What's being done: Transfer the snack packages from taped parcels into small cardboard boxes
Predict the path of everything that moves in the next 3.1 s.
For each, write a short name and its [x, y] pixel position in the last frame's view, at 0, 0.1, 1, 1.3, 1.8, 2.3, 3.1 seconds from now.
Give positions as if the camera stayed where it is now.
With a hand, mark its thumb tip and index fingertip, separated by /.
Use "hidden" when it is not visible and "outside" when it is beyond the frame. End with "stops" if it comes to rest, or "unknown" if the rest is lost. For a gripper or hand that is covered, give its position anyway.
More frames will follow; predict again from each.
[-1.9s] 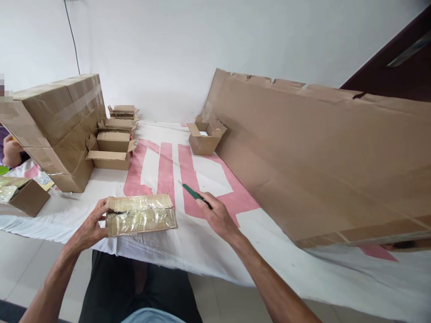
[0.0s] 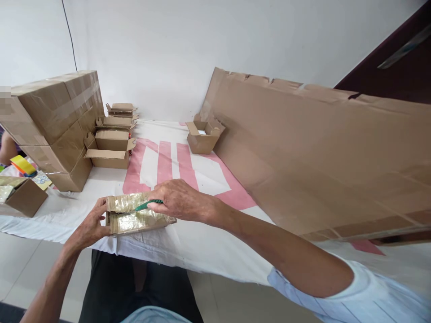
green utility knife: [151, 204] [153, 204] [168, 204] [214, 188] [209, 227] stops
left hand: [116, 227]/[124, 209] [117, 228]/[124, 209] [118, 225]/[126, 207] [118, 219]/[123, 203] [121, 226]/[116, 185] [115, 224]/[118, 191] [115, 226]/[118, 188]

